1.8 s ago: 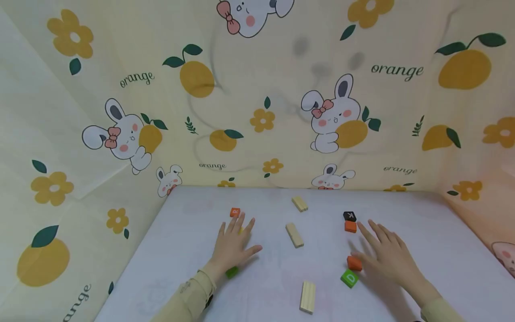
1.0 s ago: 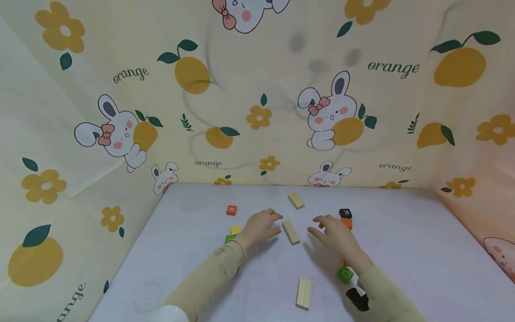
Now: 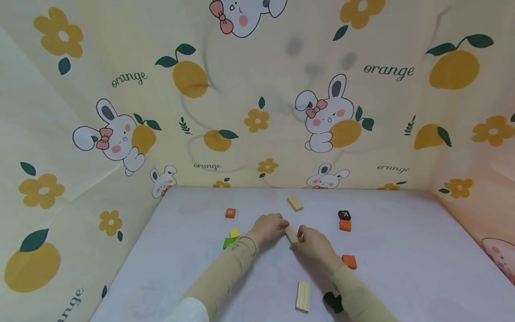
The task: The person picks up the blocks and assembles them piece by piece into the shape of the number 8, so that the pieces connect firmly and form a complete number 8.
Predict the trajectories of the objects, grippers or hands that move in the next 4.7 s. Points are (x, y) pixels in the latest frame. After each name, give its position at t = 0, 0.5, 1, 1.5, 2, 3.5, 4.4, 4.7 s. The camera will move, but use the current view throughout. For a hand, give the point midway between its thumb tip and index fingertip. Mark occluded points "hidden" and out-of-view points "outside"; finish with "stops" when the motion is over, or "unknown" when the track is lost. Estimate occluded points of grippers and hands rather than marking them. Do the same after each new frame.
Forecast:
orange square block: (349, 261) (349, 261) (349, 261) (349, 261) (349, 261) (338, 254) (318, 245) (316, 244)
right hand: (300, 242) (305, 242) (310, 237) (312, 236) (327, 235) (349, 255) (326, 247) (326, 246)

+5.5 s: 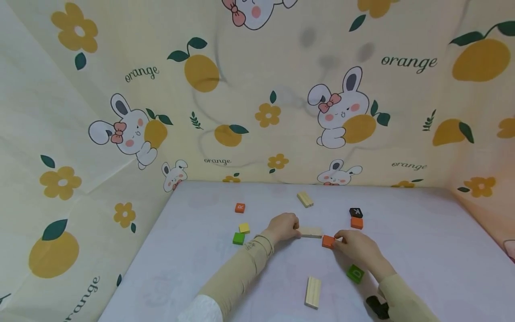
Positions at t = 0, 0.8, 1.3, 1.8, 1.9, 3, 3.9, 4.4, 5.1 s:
green square block with white letter: (355, 274) (355, 274) (355, 274) (356, 274) (355, 273) (355, 253) (329, 225) (324, 225) (324, 225)
right hand: (338, 243) (335, 243) (344, 249) (362, 269) (363, 271) (363, 257) (336, 227) (332, 225) (332, 225)

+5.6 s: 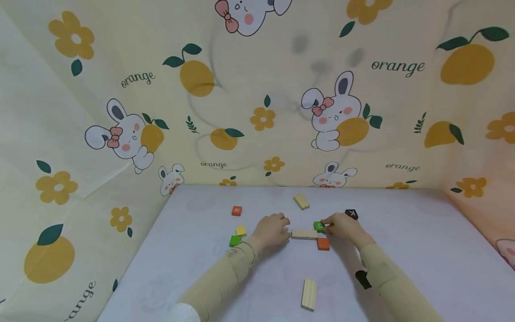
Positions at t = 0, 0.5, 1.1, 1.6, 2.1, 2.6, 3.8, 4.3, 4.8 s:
yellow square block: (241, 231) (241, 231) (241, 231) (241, 230) (248, 228) (264, 226) (287, 225) stops
left hand: (294, 230) (261, 225) (243, 230) (243, 232) (249, 230) (265, 227) (288, 226) (287, 225) (281, 227)

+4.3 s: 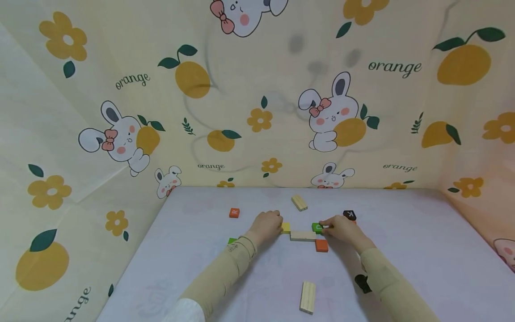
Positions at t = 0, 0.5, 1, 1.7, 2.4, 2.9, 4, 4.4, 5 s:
plain green square block: (232, 241) hidden hidden (233, 244) (233, 243) (234, 243) (260, 246) (274, 248) (285, 245)
left hand: (285, 227) (279, 229) (261, 232) (237, 242) (235, 244) (236, 243) (261, 246) (275, 247) (286, 247)

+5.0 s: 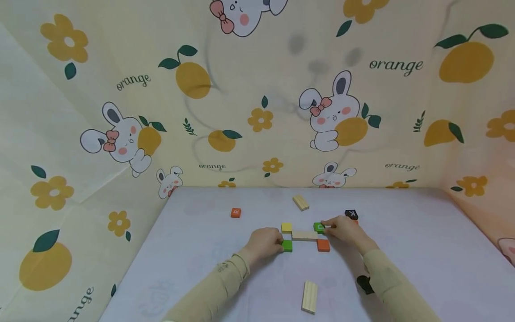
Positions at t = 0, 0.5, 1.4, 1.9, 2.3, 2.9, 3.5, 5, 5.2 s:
right hand: (328, 228) (328, 228) (327, 228) (327, 228) (326, 227) (330, 228) (326, 228) (361, 227) (362, 228)

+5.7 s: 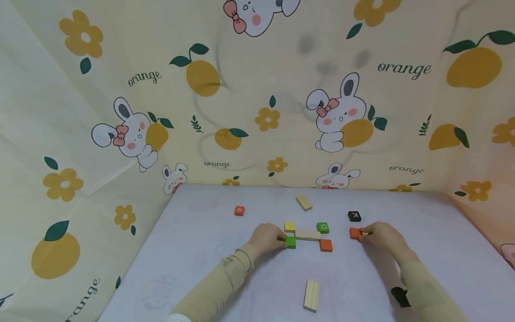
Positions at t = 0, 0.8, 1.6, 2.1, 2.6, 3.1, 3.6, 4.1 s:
orange square block: (356, 233) (350, 249) (337, 259) (329, 259) (324, 257) stops
right hand: (366, 237) (358, 252) (346, 262) (337, 265) (333, 266) stops

